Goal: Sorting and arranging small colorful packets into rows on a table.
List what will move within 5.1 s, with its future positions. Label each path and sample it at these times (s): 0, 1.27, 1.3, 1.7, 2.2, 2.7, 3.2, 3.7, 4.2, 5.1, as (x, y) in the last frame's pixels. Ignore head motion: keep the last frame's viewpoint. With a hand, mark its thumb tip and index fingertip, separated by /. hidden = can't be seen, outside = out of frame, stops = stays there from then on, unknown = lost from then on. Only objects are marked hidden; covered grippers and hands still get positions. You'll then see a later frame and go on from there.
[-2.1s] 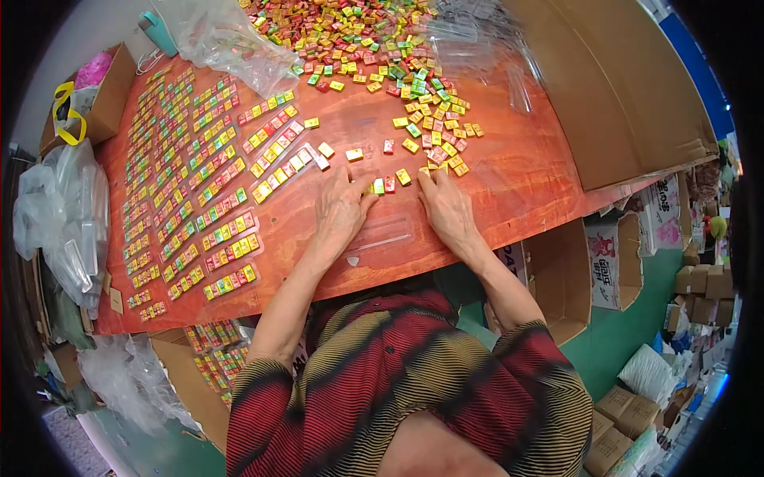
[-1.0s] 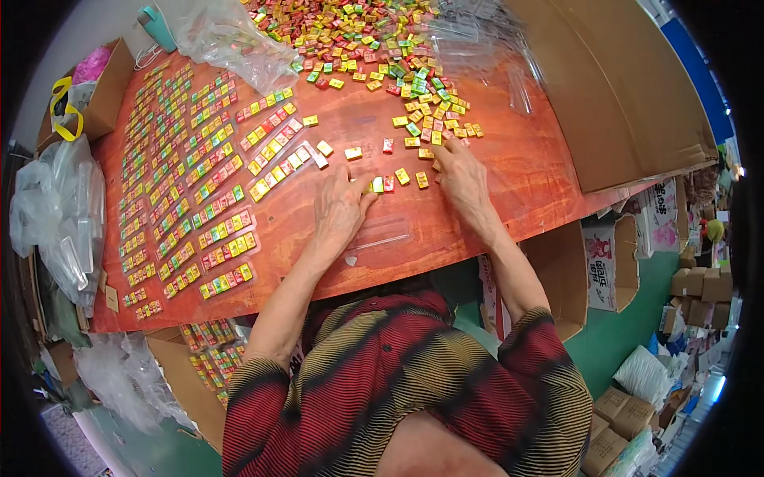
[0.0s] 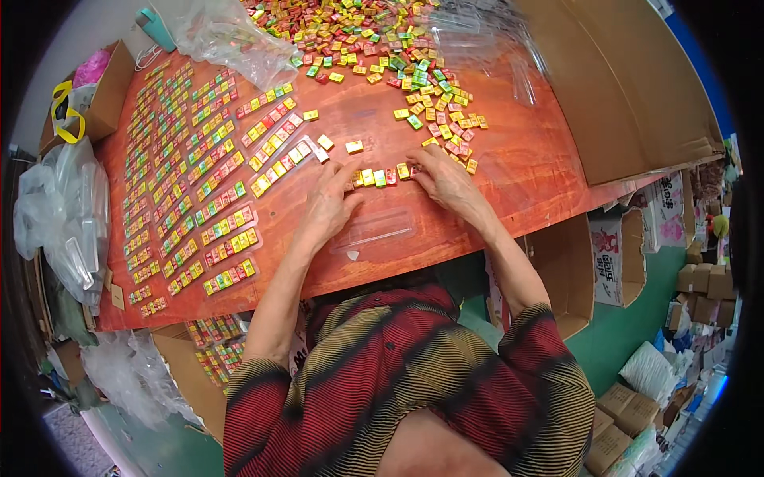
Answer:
row of colorful packets: (384, 176) (387, 179) (387, 180) (385, 181) (385, 181) (383, 180) (376, 230) (371, 241) (305, 211) (284, 183)
clear plastic tray: (377, 225) (377, 225) (377, 225) (377, 225) (377, 225) (377, 225) (376, 238) (372, 243) (305, 213) (285, 185)
left hand: (363, 199)/(362, 165) (378, 197)/(377, 168) (377, 196)/(377, 169) (377, 194)/(374, 168) (353, 197)/(352, 171) (370, 195)/(366, 176) (367, 245)/(356, 219) (370, 267)/(356, 229) (329, 221)/(302, 190) (308, 194)/(285, 167)
right hand: (420, 176)/(415, 159) (408, 192)/(403, 164) (407, 192)/(403, 166) (400, 197)/(398, 171) (430, 190)/(425, 172) (401, 189)/(398, 168) (397, 240)/(393, 216) (390, 279)/(392, 235) (329, 214)/(320, 181) (344, 160)/(344, 147)

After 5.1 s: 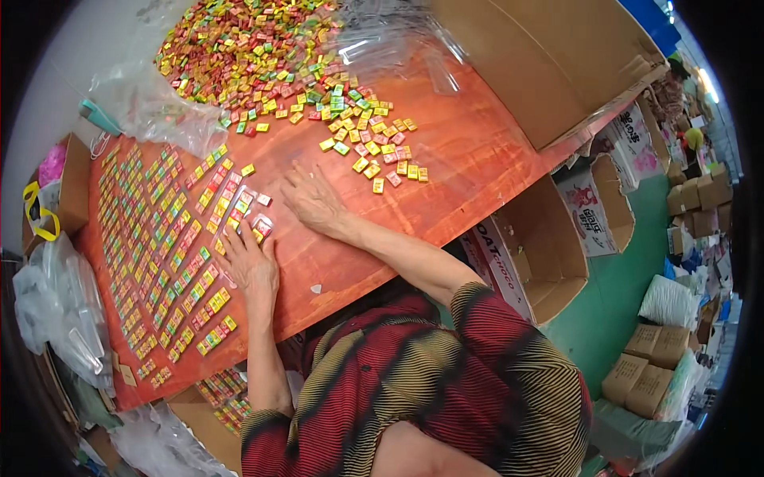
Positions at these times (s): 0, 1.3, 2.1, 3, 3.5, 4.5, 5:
row of colorful packets: (242, 237) (243, 249) (239, 259) stops
clear plastic tray: (243, 240) (245, 251) stops
clear plastic tray: hidden (409, 215) hidden (400, 211) (338, 205) (310, 261) (328, 270)
clear plastic tray: hidden hidden hidden (443, 92) (456, 113) (365, 171) (372, 218)
clear plastic tray: (441, 72) (442, 69) (453, 95) stops
left hand: (269, 241)/(241, 221) (265, 216)/(246, 197) (264, 228)/(237, 211) (383, 244)/(374, 210) (329, 223)/(322, 209) (307, 289)/(299, 282) (318, 294)/(312, 284)
right hand: (291, 201)/(288, 189) (438, 94)/(446, 71) (263, 196)/(247, 172) (452, 109)/(455, 94) (458, 139)/(460, 119) (372, 177)/(375, 170) (393, 227)/(384, 219)

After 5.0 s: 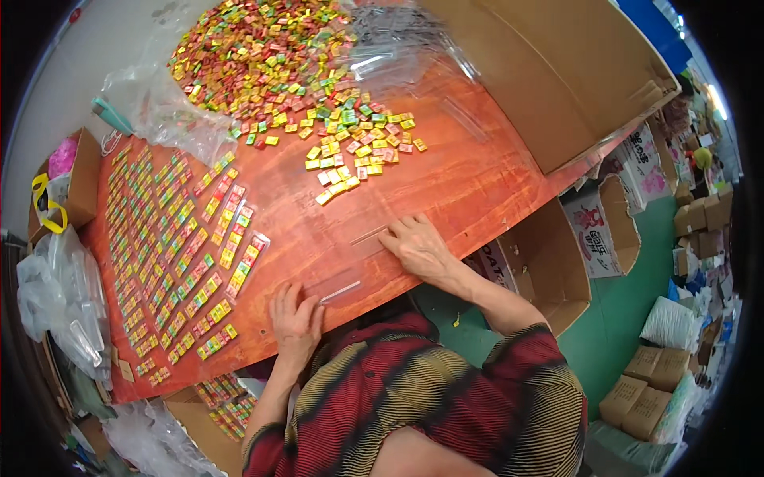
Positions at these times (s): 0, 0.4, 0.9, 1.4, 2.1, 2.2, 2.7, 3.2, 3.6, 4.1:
clear plastic tray: (377, 240) (399, 240) stops
clear plastic tray: (463, 118) (462, 117) (446, 189) hidden hidden hidden hidden hidden hidden (434, 203)
handful of colorful packets: hidden hidden hidden hidden (258, 81) (272, 84) (266, 84) (259, 98) (285, 129) (326, 187)
left hand: (321, 309)/(316, 299) (318, 308)/(309, 289) (319, 304)/(309, 284) (313, 222)/(295, 193) (261, 101)/(245, 73) (261, 100)/(245, 73) (256, 80)/(241, 78) (247, 82)/(252, 84) (279, 101)/(285, 99) (313, 173)/(319, 160)
right hand: (398, 248)/(390, 239) (459, 130)/(464, 128) (464, 197)/(466, 188) (374, 148)/(383, 139) (279, 69)/(275, 41) (277, 82)/(275, 47) (267, 78)/(270, 69) (249, 85)/(261, 79) (282, 117)/(282, 112) (342, 183)/(327, 171)

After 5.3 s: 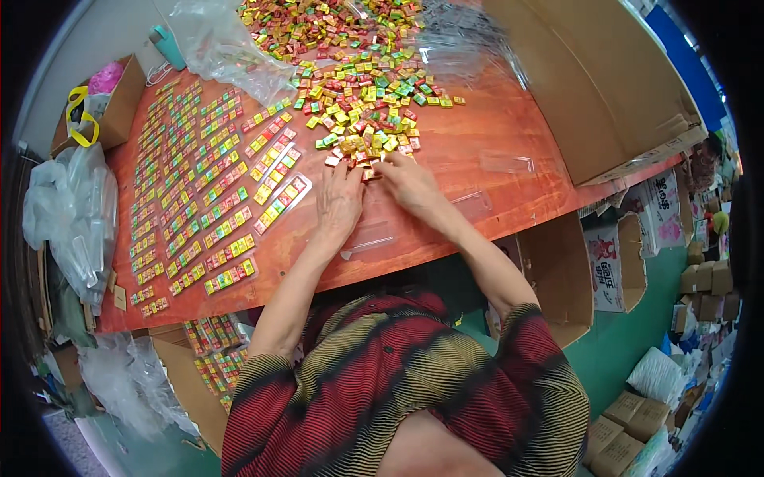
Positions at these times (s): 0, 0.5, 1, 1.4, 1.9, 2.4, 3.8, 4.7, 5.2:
left hand: (362, 188)/(361, 170) (357, 203)/(352, 185) (365, 204)/(359, 189) (367, 204)/(361, 183) (382, 204)/(380, 181) (391, 205)/(390, 183) (386, 210)/(387, 186) (381, 207)/(377, 190) (389, 204)/(390, 185)
right hand: (394, 178)/(388, 169) (381, 182)/(374, 175) (383, 190)/(373, 180) (382, 197)/(379, 182) (401, 189)/(398, 182) (419, 183)/(420, 178) (417, 180)/(411, 168) (409, 203)/(420, 186) (409, 189)/(415, 179)

